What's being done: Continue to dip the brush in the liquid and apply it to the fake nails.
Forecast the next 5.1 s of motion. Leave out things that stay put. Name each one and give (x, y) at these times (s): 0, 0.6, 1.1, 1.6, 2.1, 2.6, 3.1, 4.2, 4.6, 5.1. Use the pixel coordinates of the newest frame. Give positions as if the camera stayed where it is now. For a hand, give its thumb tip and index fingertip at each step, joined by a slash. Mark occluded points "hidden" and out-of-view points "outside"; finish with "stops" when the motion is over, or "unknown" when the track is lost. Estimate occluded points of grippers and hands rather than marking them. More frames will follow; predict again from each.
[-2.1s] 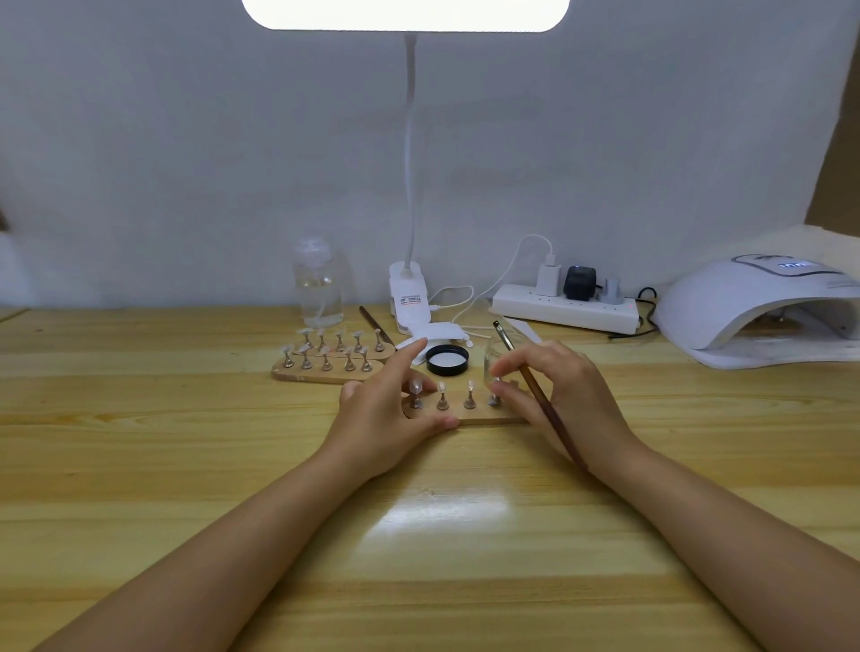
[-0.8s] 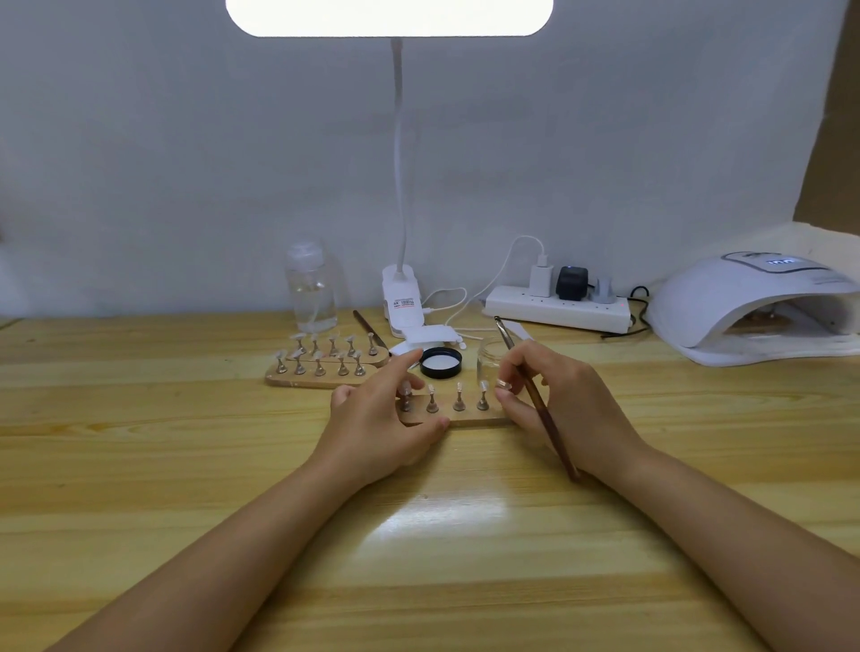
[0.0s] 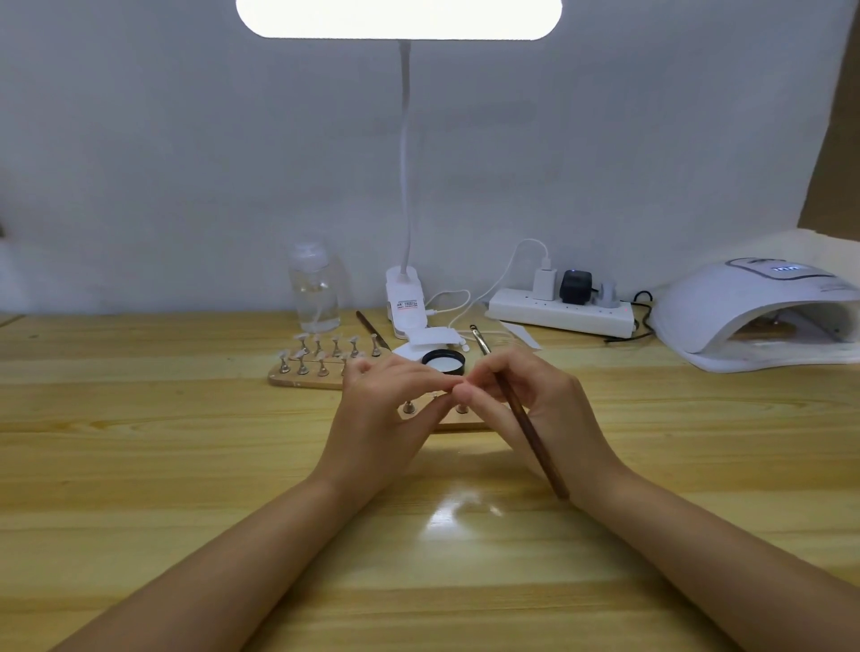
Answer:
brown-handled nail brush: (520, 413) (583, 287) (527, 311) (578, 287) (591, 283) (554, 387) (543, 391) (544, 383) (545, 381) (555, 378)
small metal stand with fake nail: (458, 387) (437, 363) (438, 367) stops
left hand: (469, 397)/(471, 381) (435, 371)/(443, 358) (437, 376)/(445, 359) (434, 378)/(439, 369) (432, 379)/(439, 368) (433, 377)/(441, 365) stops
right hand: (452, 391)/(460, 381) (535, 266)/(528, 299) (480, 310)/(511, 331) (537, 268)/(556, 296) (549, 247)/(557, 290) (498, 322)/(470, 362) (495, 333)/(460, 377) (497, 320)/(464, 379) (499, 316)/(464, 364) (507, 310)/(468, 362)

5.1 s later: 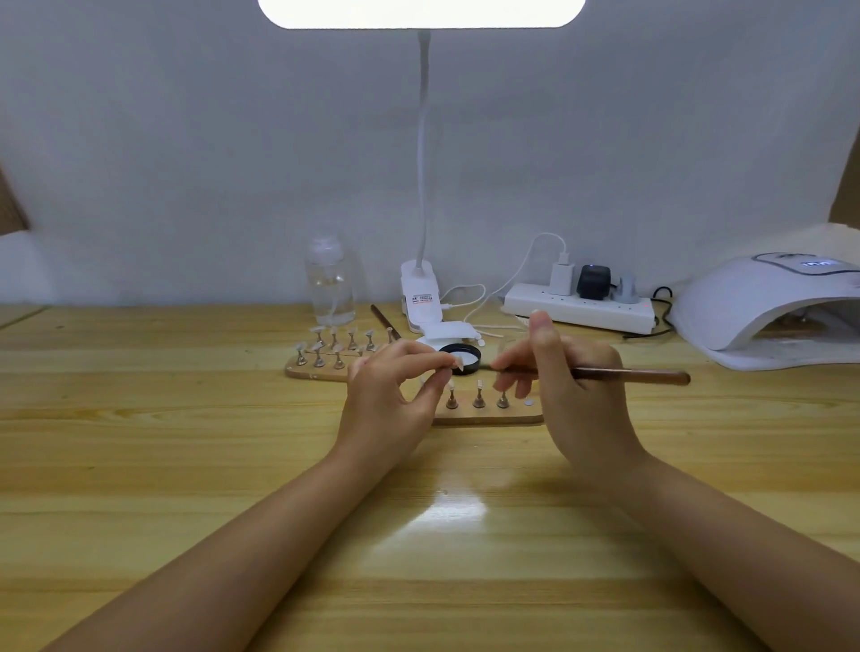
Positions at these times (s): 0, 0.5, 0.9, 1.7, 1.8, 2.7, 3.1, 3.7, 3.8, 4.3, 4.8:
brown-handled nail brush: (578, 372) (574, 371) (564, 372) (563, 382) (562, 383) (567, 378) stops
right hand: (529, 303)/(488, 356) (531, 312)/(484, 362) (527, 316)/(482, 353) (520, 318)/(478, 360) (515, 318)/(476, 372) (517, 312)/(481, 375) (525, 313)/(484, 361) (524, 314)/(481, 368) (527, 318)/(483, 378) (528, 320)/(482, 376) (527, 319)/(481, 371)

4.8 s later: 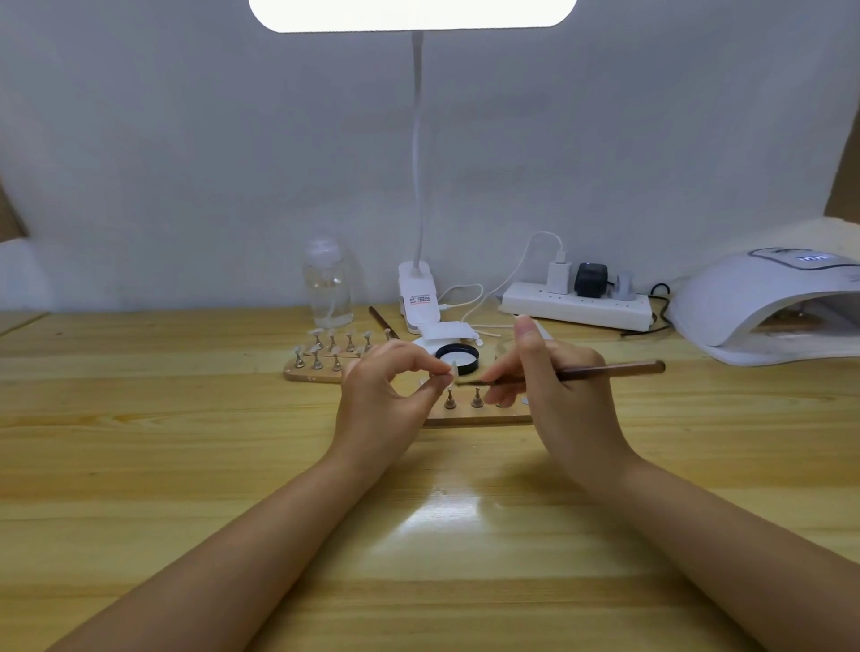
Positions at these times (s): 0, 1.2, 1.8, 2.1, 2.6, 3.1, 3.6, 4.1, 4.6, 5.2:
brown-handled nail brush: (562, 374) (566, 371) (563, 373) (565, 372) (557, 372) (560, 371) (566, 374) (560, 374) (549, 365) (581, 382)
small metal stand with fake nail: (451, 372) (451, 371) (452, 366) (451, 364) (452, 363) (454, 364) (453, 366) (456, 365) (482, 361) (529, 394)
left hand: (454, 376)/(453, 368) (452, 375)/(450, 371) (450, 373)/(456, 350) (448, 371)/(456, 344) (448, 370)/(459, 349) (447, 369)/(461, 355) (448, 371)/(459, 356) (459, 378)/(461, 351) (481, 393)/(467, 333) (449, 419)/(440, 353)
right hand: (522, 318)/(478, 371) (526, 312)/(479, 360) (526, 317)/(478, 373) (527, 315)/(479, 366) (519, 316)/(475, 359) (523, 312)/(479, 357) (521, 313)/(480, 360) (500, 322)/(487, 349) (480, 352)/(494, 341) (522, 387)/(530, 377)

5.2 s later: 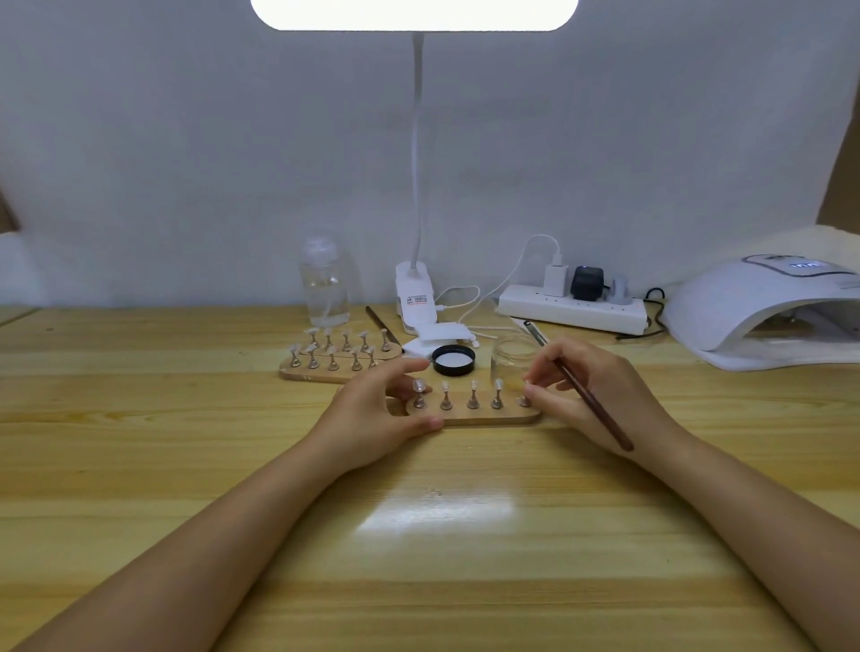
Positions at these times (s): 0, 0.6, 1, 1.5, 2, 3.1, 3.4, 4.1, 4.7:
brown-handled nail brush: (576, 384) (543, 400) (534, 406) (537, 407) (560, 395) (581, 388) (579, 387) (601, 379) (592, 381)
left hand: (445, 420)/(437, 354) (454, 423)/(440, 395) (456, 423)/(442, 395) (454, 422)/(442, 393) (454, 422)/(439, 394) (449, 422)/(435, 395) (449, 423)/(442, 387) (441, 419)/(440, 374) (441, 419)/(441, 372)
right hand: (518, 389)/(526, 379) (475, 351)/(457, 386) (472, 352)/(450, 392) (473, 351)/(446, 403) (511, 343)/(478, 392) (530, 329)/(500, 387) (529, 329)/(501, 385) (553, 323)/(520, 381) (546, 322)/(513, 375)

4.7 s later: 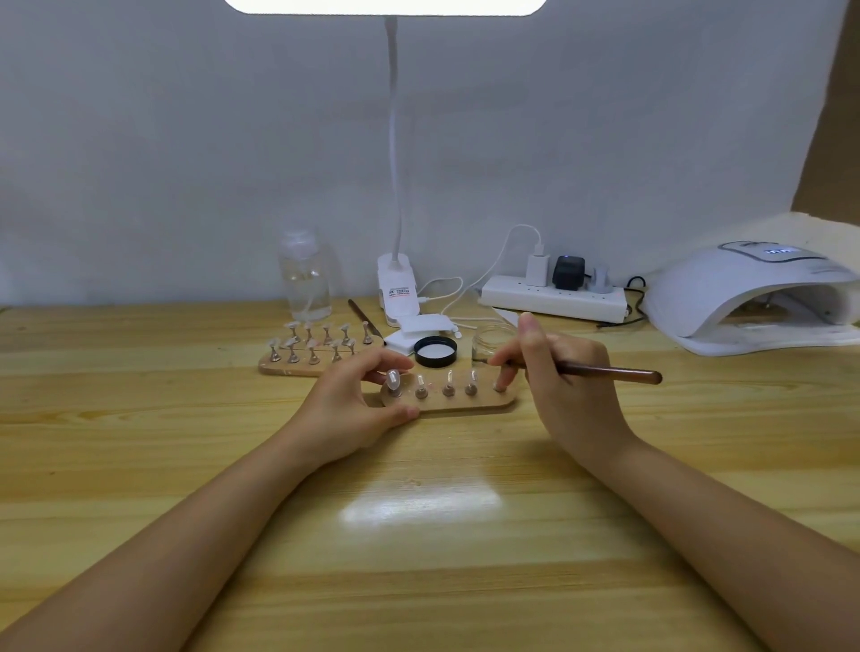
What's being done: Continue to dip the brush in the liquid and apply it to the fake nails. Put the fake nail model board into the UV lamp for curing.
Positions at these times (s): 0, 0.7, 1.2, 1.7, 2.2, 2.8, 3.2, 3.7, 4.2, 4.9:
brown-handled nail brush: (567, 368) (594, 354) (587, 361) (587, 354) (605, 348) (538, 387) (534, 390) (516, 382) stops
wooden board with fake nails: (449, 394) (463, 404) (463, 404) (463, 404) (463, 404) (448, 397) (441, 399) (454, 361) (719, 298) (775, 293)
small metal stand with fake nail: (499, 384) (499, 384) (499, 380) (494, 381) (492, 383) (785, 312) stops
left hand: (421, 410)/(419, 363) (430, 402)/(419, 356) (514, 382)/(494, 379) (503, 374)/(492, 380) (504, 375)/(494, 379) (426, 422)/(418, 339) (421, 417)/(416, 339) (432, 392)/(419, 310) (704, 320)/(673, 243) (711, 334)/(715, 305)
right hand: (521, 310)/(490, 364) (553, 305)/(521, 359) (544, 310)/(518, 363) (549, 302)/(514, 359) (561, 299)/(527, 362) (541, 353)/(513, 313) (538, 354)/(519, 319) (526, 329)/(523, 349) (754, 299)/(743, 319) (815, 299)/(807, 304)

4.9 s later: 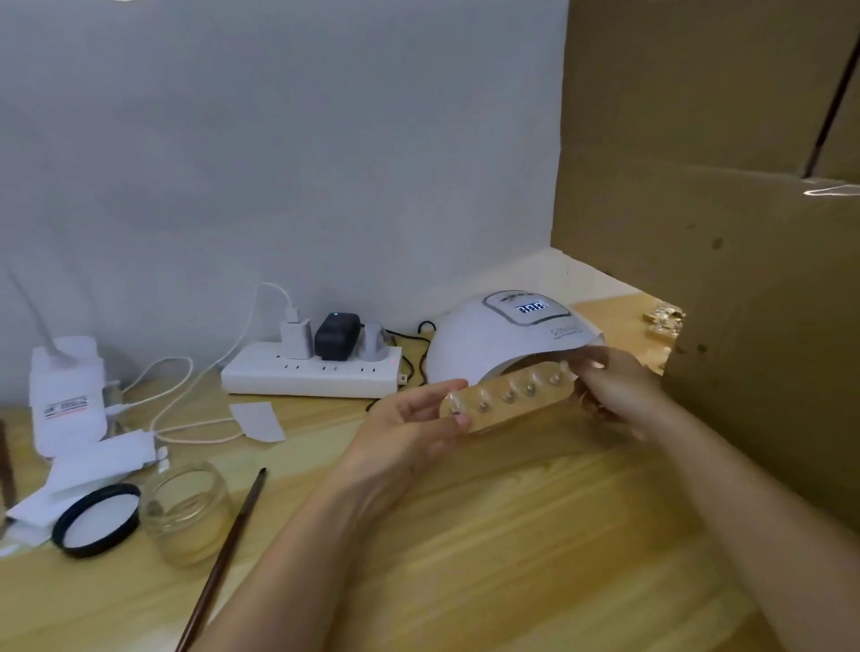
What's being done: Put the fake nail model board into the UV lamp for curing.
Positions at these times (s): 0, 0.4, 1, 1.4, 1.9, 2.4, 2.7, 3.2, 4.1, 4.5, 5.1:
wooden board with fake nails: (509, 399) (495, 403) (496, 401) (496, 401) (498, 408) (496, 405) (494, 402) (497, 404) (555, 403) (542, 377) (532, 368)
wooden board with fake nails: (528, 363) (528, 363) (556, 367) (566, 376) (658, 396) (633, 371) (630, 364) (630, 344) stops
left hand: (468, 427)/(472, 388) (458, 426)/(464, 389) (457, 423)/(463, 389) (459, 424)/(463, 386) (462, 426)/(468, 392) (461, 428)/(462, 389) (458, 426)/(460, 387) (462, 428)/(464, 388) (450, 385)/(465, 380) (443, 410)/(460, 361) (444, 429)/(462, 367)

